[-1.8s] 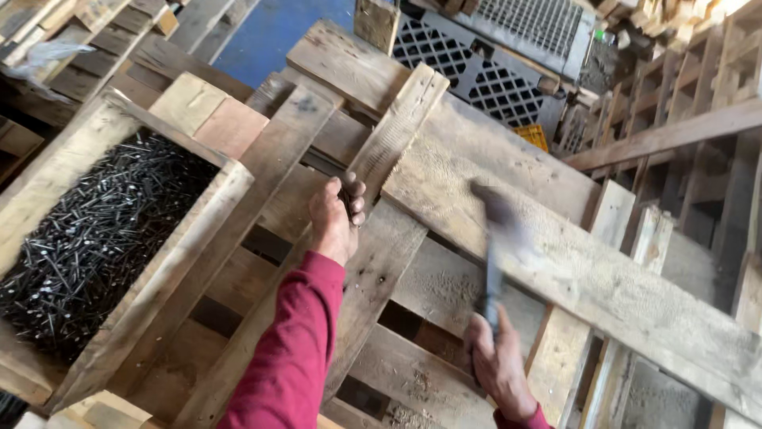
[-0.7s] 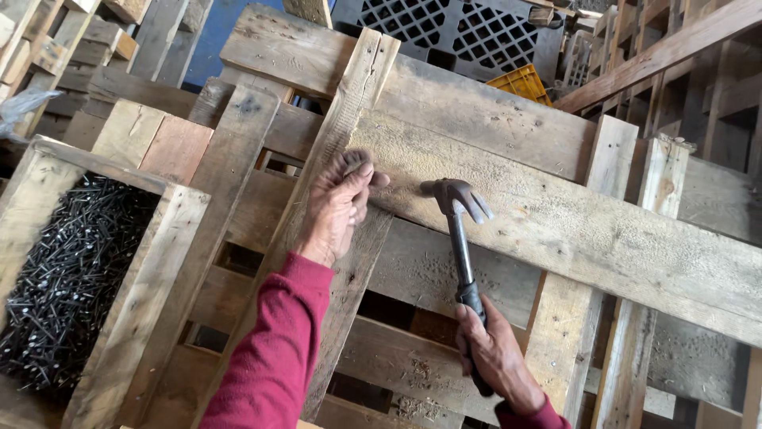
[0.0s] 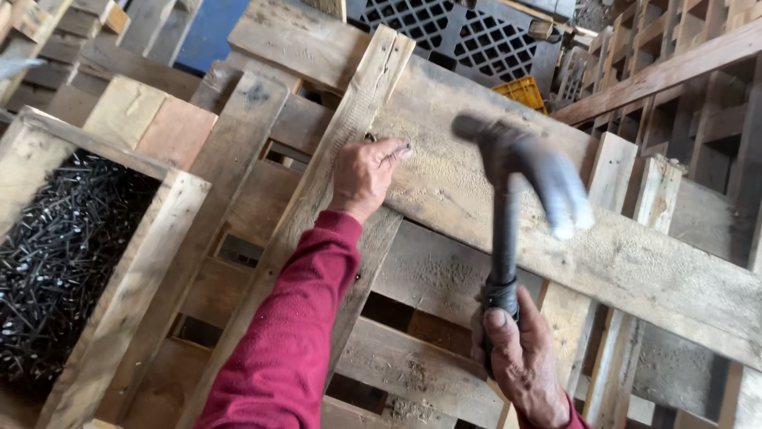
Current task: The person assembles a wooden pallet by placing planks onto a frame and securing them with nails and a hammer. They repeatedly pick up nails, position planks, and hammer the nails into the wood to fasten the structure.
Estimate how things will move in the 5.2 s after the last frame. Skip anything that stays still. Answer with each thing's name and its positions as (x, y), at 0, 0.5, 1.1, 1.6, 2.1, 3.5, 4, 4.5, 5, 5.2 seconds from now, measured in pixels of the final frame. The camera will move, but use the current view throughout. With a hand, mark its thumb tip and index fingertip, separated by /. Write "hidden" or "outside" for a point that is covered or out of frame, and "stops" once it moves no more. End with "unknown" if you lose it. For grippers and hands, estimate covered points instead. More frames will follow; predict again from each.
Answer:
claw hammer with black wrapped handle: (504, 244) (738, 299) (619, 259) outside (542, 211) outside (550, 363) (558, 373) (636, 359) (615, 343)
handful of dark nails: (387, 145) hidden hidden hidden hidden hidden hidden (200, 350) (552, 348) (580, 308)
left hand: (404, 150)/(401, 147) (342, 95)/(347, 93) (343, 117)/(333, 121) (335, 109)/(335, 116) (334, 103)/(335, 114) (231, 306)/(211, 324) (205, 324)/(201, 331) (187, 318)/(217, 334) (542, 323)/(553, 318) (579, 289)/(588, 284)
right hand: (490, 304)/(481, 296) (644, 305)/(593, 260) (532, 247)/(507, 259) (578, 277)/(541, 270) (483, 258)/(472, 250) outside (598, 417)/(614, 402) (586, 427)/(584, 411) (635, 417)/(616, 406) (615, 392)/(597, 384)

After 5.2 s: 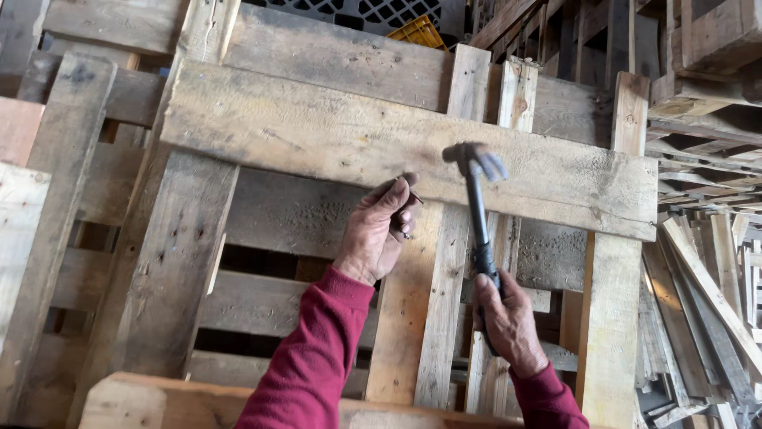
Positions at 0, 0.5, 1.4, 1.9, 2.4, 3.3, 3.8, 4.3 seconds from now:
claw hammer with black wrapped handle: (481, 238) (471, 248) (488, 205) (506, 198) (473, 211) (521, 242) (515, 274) (506, 278)
handful of dark nails: (407, 205) (420, 118) (424, 125) (389, 109) (351, 92) (366, 121) (401, 224) (424, 184)
left hand: (398, 187)/(413, 183) (421, 125)/(422, 119) (428, 131)/(428, 127) (371, 99)/(368, 89) (356, 92)/(356, 93) (357, 91)/(368, 101) (403, 195)/(411, 200) (421, 177)/(423, 182)
right hand: (482, 281)/(475, 280) (461, 286)/(462, 284) (501, 239)/(492, 249) (527, 218)/(513, 239) (499, 226)/(494, 249) (503, 279)/(493, 280) (501, 312)/(491, 316) (494, 316)/(481, 317)

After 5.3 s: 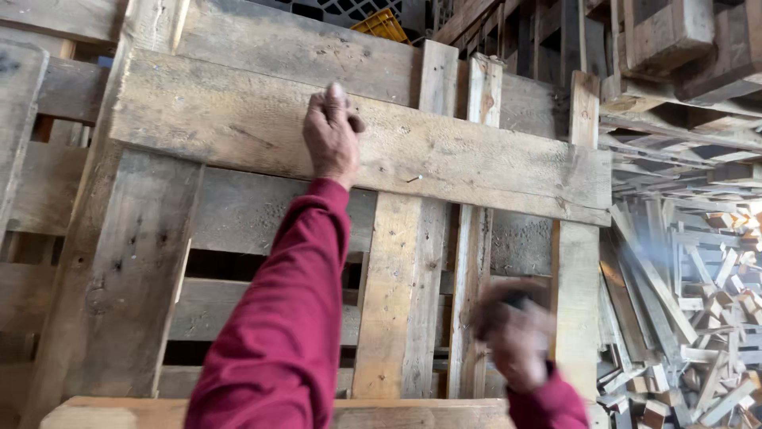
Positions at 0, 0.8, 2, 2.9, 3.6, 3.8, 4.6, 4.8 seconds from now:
claw hammer with black wrapped handle: (530, 292) (742, 329) (576, 272) (615, 311) (719, 318) outside outside outside
handful of dark nails: hidden hidden (470, 292) (579, 211) (581, 213) (549, 168) (549, 162) (544, 167)
left hand: (335, 90)/(350, 109) (311, 111)/(323, 127) (458, 276)/(465, 269) (589, 218)/(586, 215) (587, 225)/(590, 204) (550, 237)/(561, 163) (561, 209)/(557, 153) (511, 153)/(515, 138)
right hand: (512, 301)/(492, 299) (728, 338)/(653, 303) (578, 299)/(560, 310) (614, 334)/(594, 336) (716, 357)/(678, 350) outside/(749, 357) outside/(745, 345) outside

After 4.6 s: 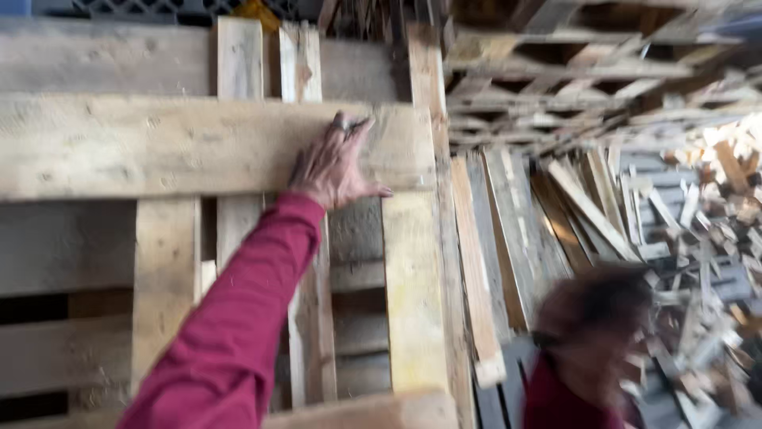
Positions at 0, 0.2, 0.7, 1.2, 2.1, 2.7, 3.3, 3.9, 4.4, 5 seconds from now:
claw hammer with black wrapped handle: (619, 292) (627, 294) (653, 301) (496, 240) (493, 209) (437, 203) (453, 209) (462, 192) (297, 163) (190, 173)
handful of dark nails: (357, 124) (352, 131) (340, 148) (329, 164) (399, 133) hidden hidden hidden hidden hidden
left hand: (385, 175)/(366, 113) (317, 122)/(315, 104) (348, 132)/(352, 114) (330, 165)/(322, 164) (402, 141)/(402, 131) (322, 102)/(291, 62) (318, 96)/(286, 55) (324, 105)/(295, 66) (281, 331)/(246, 295) (242, 357)/(242, 341)
right hand: (600, 294)/(557, 296) (669, 350)/(614, 331) (563, 317)/(524, 289) (478, 277)/(463, 278) (461, 260)/(449, 255) (464, 214)/(450, 239) (490, 243)/(476, 261) (462, 225)/(454, 244) (350, 202)/(363, 184) (265, 362)/(254, 337)

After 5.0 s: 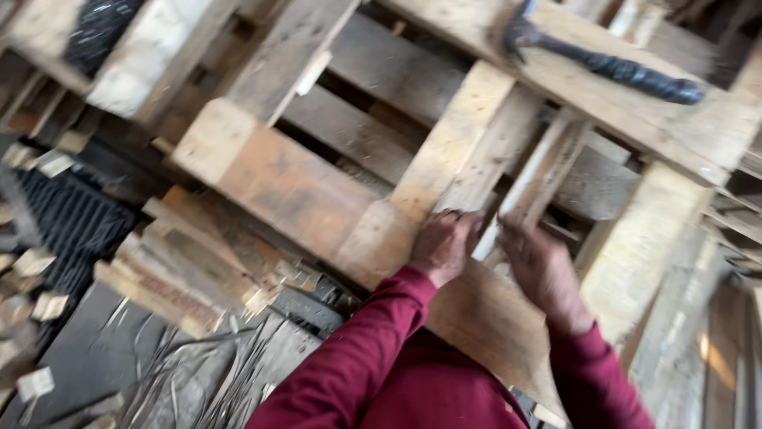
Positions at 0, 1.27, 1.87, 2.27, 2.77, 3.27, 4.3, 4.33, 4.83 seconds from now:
pale yellow plank: hidden hidden (563, 340) (563, 340) (563, 340) (558, 345) (565, 330) (566, 330) (570, 385)
weathered grey-brown plank: hidden hidden (565, 305) (565, 305) (565, 305) (565, 305) (553, 298) (555, 297) outside
left hand: (474, 227)/(479, 217) (380, 185)/(382, 178) unknown
right hand: (504, 238)/(508, 215) (476, 300)/(499, 275) (429, 300)/(455, 281) outside outside (526, 409)/(540, 416) (513, 372)/(523, 367) (515, 375)/(527, 368) outside

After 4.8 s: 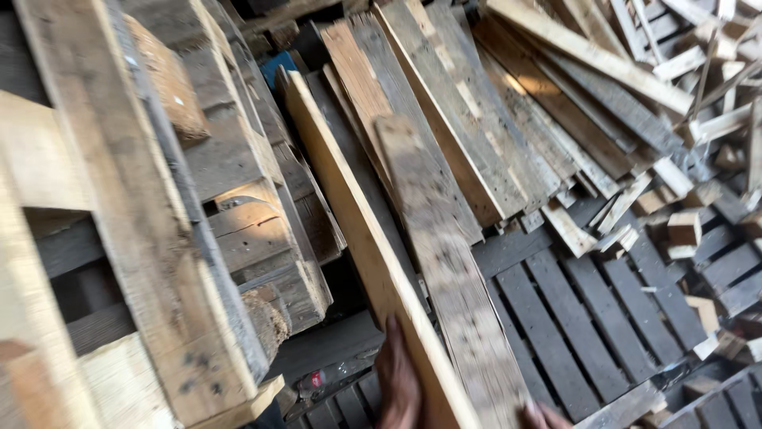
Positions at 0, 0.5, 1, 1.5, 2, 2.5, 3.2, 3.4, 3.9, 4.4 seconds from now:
pale yellow plank: (369, 256) (136, 62) outside outside outside outside outside stops
weathered grey-brown plank: (450, 280) (402, 57) outside outside outside outside outside outside outside outside
left hand: (388, 317)/(393, 321) (316, 369)/(334, 311) outside outside outside outside outside outside outside outside
right hand: (522, 380)/(514, 393) (526, 287)/(522, 275) outside (93, 273)/(49, 183) (23, 158)/outside outside outside outside outside outside

